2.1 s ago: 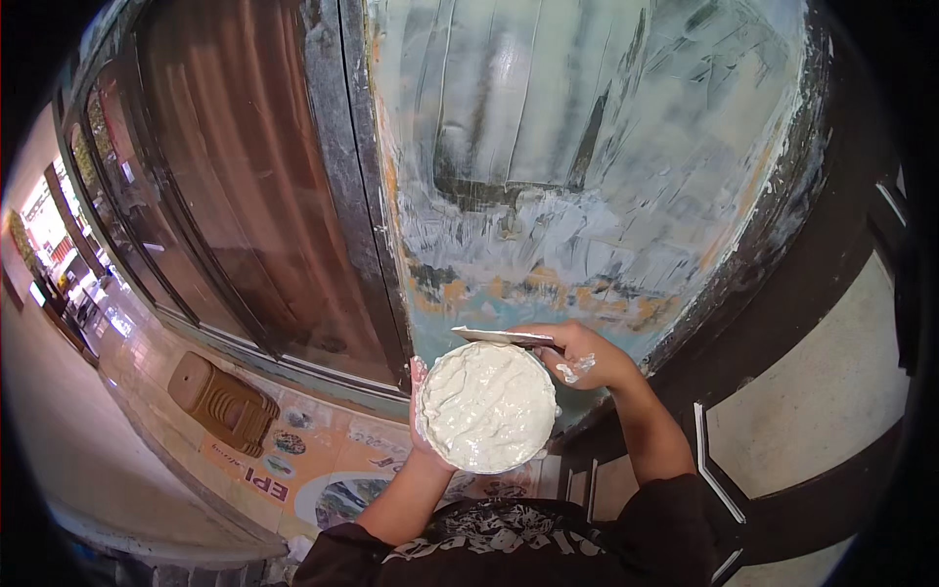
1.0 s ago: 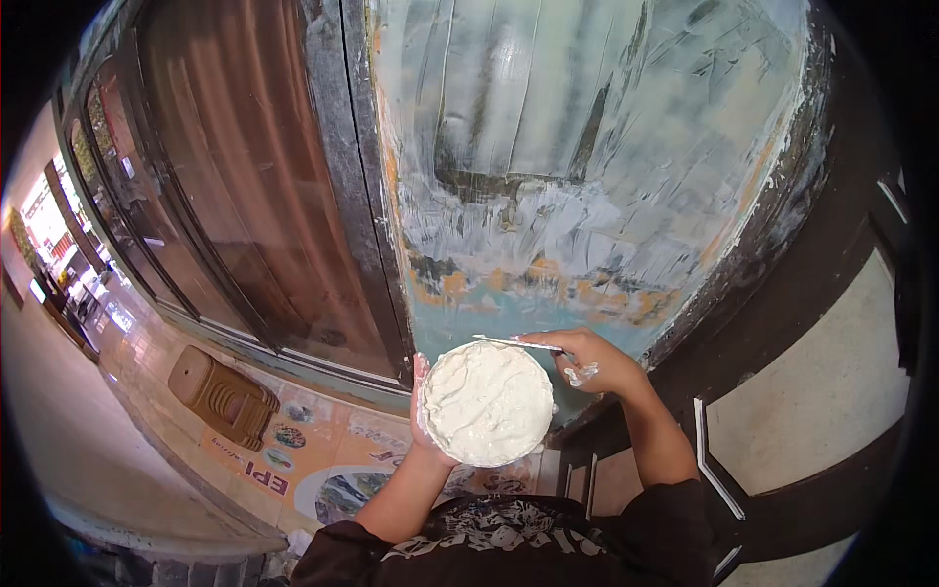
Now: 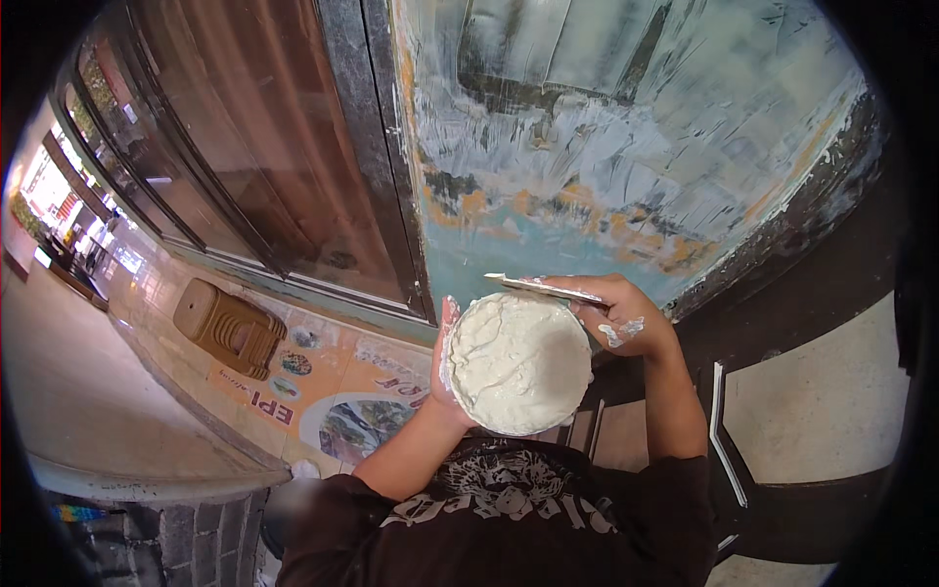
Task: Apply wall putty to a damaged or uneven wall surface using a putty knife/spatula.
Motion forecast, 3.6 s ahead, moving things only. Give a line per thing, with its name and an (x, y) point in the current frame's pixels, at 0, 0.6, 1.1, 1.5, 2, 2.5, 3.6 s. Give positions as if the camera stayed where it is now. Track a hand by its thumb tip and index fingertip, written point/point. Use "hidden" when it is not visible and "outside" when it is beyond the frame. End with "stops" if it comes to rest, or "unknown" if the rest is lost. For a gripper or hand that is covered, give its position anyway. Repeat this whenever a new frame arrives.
round tub of white putty: (518, 362) (520, 376) (515, 370) (496, 353) (505, 367) (514, 372) (527, 363)
red plastic putty scraper: (549, 289) (567, 284) (560, 305) (594, 310) (571, 318) (568, 313) (548, 337)
left hand: (442, 301)/(524, 292) (448, 311)/(528, 309) (439, 307)/(520, 304) (415, 303)/(501, 289) (429, 311)/(515, 298) (455, 310)/(532, 311) (474, 298)/(550, 300)
right hand: (582, 308)/(541, 281) (588, 307)/(567, 287) (585, 321)/(562, 304) (625, 297)/(607, 277) (590, 308)/(568, 294) (580, 300)/(567, 298) (555, 320)/(531, 314)

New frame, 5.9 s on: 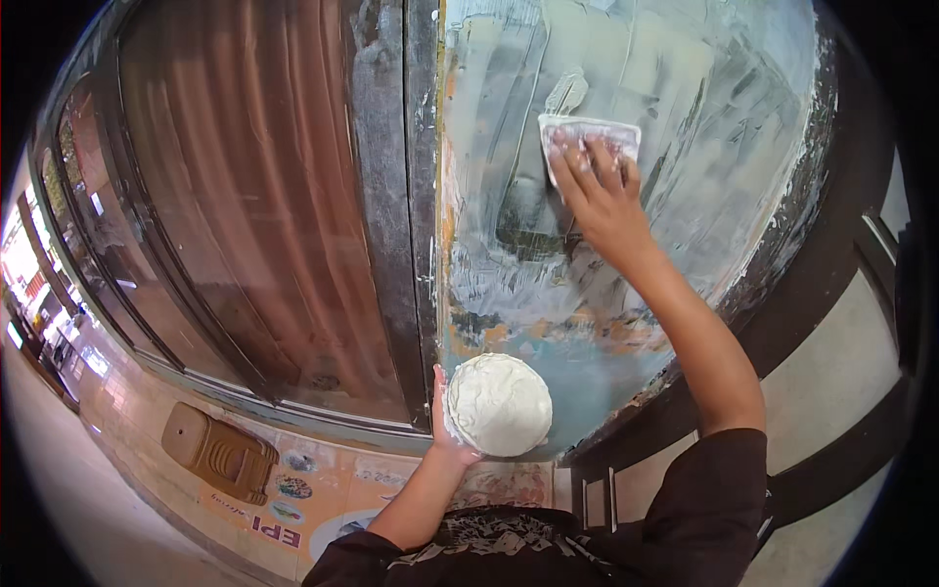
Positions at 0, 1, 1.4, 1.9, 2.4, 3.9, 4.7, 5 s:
round tub of white putty: hidden (489, 412) (484, 412) (471, 416) (457, 419) hidden (463, 408) (463, 412)
red plastic putty scraper: (590, 148) (585, 175) (599, 124) (593, 171) (612, 100) (636, 28) (601, 108) (554, 223)
right hand: (584, 182)/(564, 144) (579, 213)/(562, 171) (576, 170)/(564, 125) (622, 194)/(603, 170) (625, 82)/(624, 70) (646, 82)/(616, 24) (595, 169)/(559, 126) (555, 263)/(530, 233)

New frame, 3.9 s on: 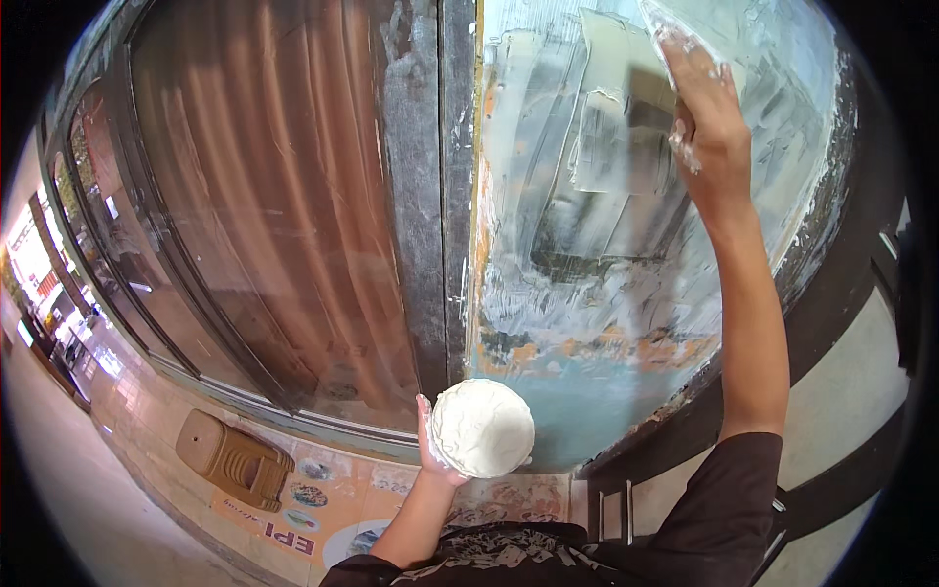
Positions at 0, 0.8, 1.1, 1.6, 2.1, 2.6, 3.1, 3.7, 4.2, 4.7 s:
round tub of white putty: hidden (492, 425) (492, 429) (496, 433) (501, 439) (499, 448) (530, 441) (535, 433) (500, 415) hidden
red plastic putty scraper: (678, 47) (638, 126) (589, 243) (572, 262) (623, 203) (619, 252) (608, 236) (619, 151) (607, 182) (603, 235)
right hand: (685, 103)/(660, 43) (631, 188)/(597, 145) (589, 283)/(566, 253) (570, 304)/(545, 276) (610, 250)/(588, 212) (641, 246)/(638, 231) (616, 225)/(620, 215) (607, 199)/(585, 166) (587, 229)/(564, 192) (593, 277)/(571, 240)

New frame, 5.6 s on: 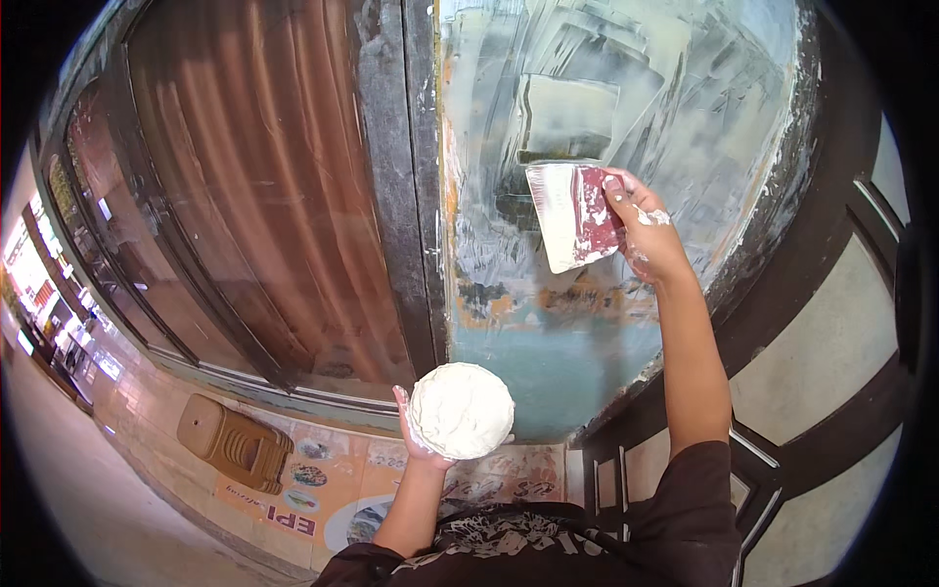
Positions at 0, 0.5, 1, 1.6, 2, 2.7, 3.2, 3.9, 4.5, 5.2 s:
round tub of white putty: hidden (480, 416) (476, 421) (461, 432) (473, 431) (508, 423) (548, 402) (579, 387) (556, 378) (535, 380)
red plastic putty scraper: (575, 214) (514, 315) (499, 340) (507, 354) (499, 343) (538, 372) (584, 342) (632, 329) (625, 328) (604, 324)
right hand: (605, 185)/(587, 181) (535, 319)/(528, 299) (519, 342)/(511, 325) (523, 364)/(508, 353) (524, 351)/(514, 330) (552, 380)/(538, 370) (601, 347)/(590, 334) (652, 304)/(637, 296) (641, 331)/(642, 312) (635, 324)/(626, 307)

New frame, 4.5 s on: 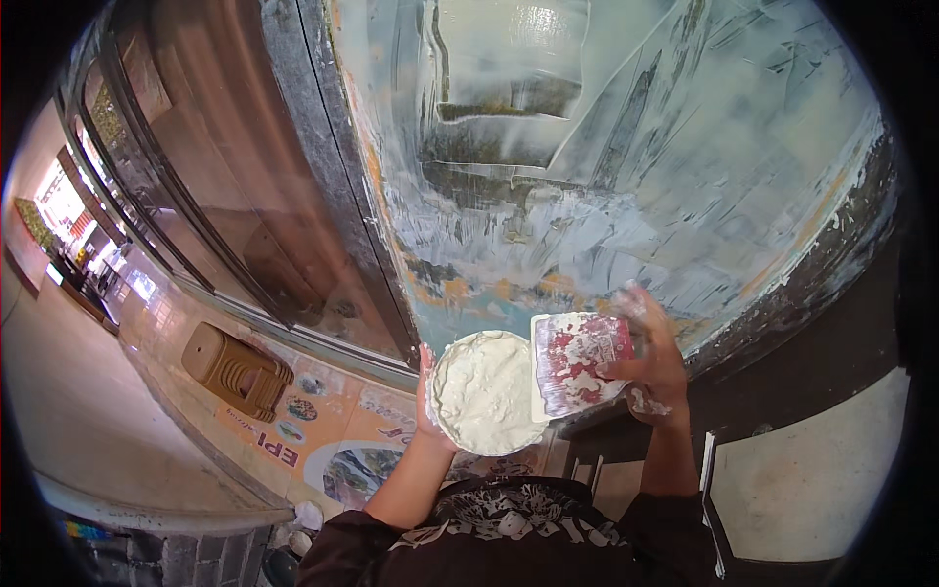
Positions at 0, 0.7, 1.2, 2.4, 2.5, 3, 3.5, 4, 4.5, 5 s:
round tub of white putty: (490, 392) (465, 387) (452, 386) (449, 391) (452, 394) (453, 395) (453, 395) (453, 393) (450, 382) (446, 379)
red plastic putty scraper: (580, 362) (563, 345) (527, 341) (506, 362) (506, 362) (503, 355) (498, 356) (485, 356) (488, 333) (565, 83)
left hand: (418, 345)/(494, 336) (397, 339)/(471, 332) (387, 339)/(462, 337) (383, 342)/(459, 338) (391, 342)/(464, 338) (395, 344)/(463, 340) (399, 345)/(470, 341) (403, 344)/(472, 339) (393, 334)/(464, 327) (386, 331)/(459, 327)
right hand: (603, 372)/(609, 348) (608, 354)/(594, 333) (560, 332)/(567, 290) (521, 342)/(516, 326) (520, 342)/(514, 325) (513, 336)/(505, 315) (512, 336)/(502, 315) (498, 336)/(488, 318) (508, 311)/(497, 287) (581, 10)/outside

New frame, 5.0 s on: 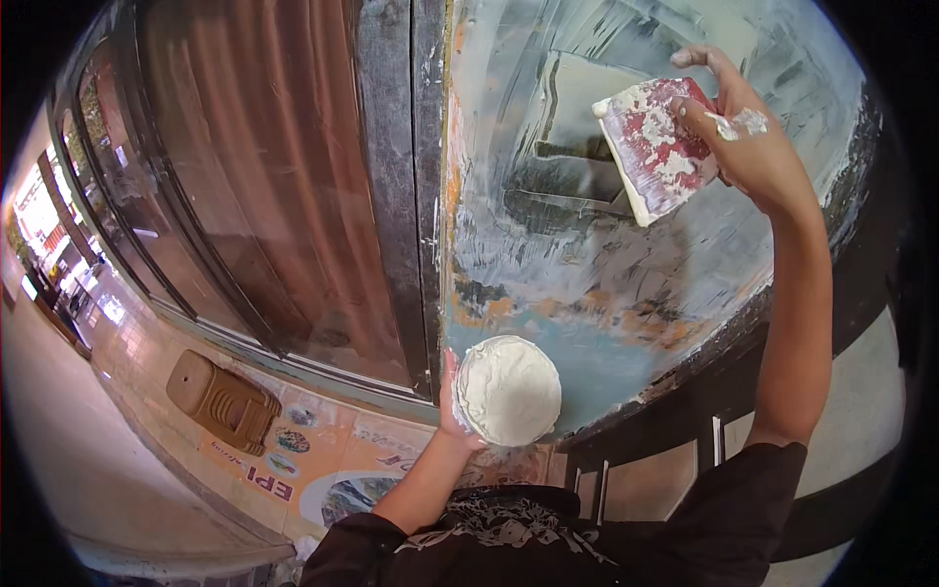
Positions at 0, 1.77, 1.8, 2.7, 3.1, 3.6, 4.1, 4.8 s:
round tub of white putty: (508, 390) (473, 400) (473, 401) (500, 394) (504, 394) (509, 394) (503, 391) (494, 386)
red plastic putty scraper: (657, 147) (598, 127) (597, 125) (609, 78) (607, 102) (623, 63) (646, 74) (624, 154)
left hand: (445, 349)/(515, 342) (411, 359)/(482, 354) (412, 359)/(483, 353) (428, 361)/(500, 347) unknown
right hand: (680, 100)/(675, 86) (632, 116)/(628, 99) (633, 109)/(628, 92) (642, 71)/(640, 59) (645, 86)/(632, 83) (668, 66)/(655, 61) (673, 68)/(672, 58) (657, 118)/(650, 106)

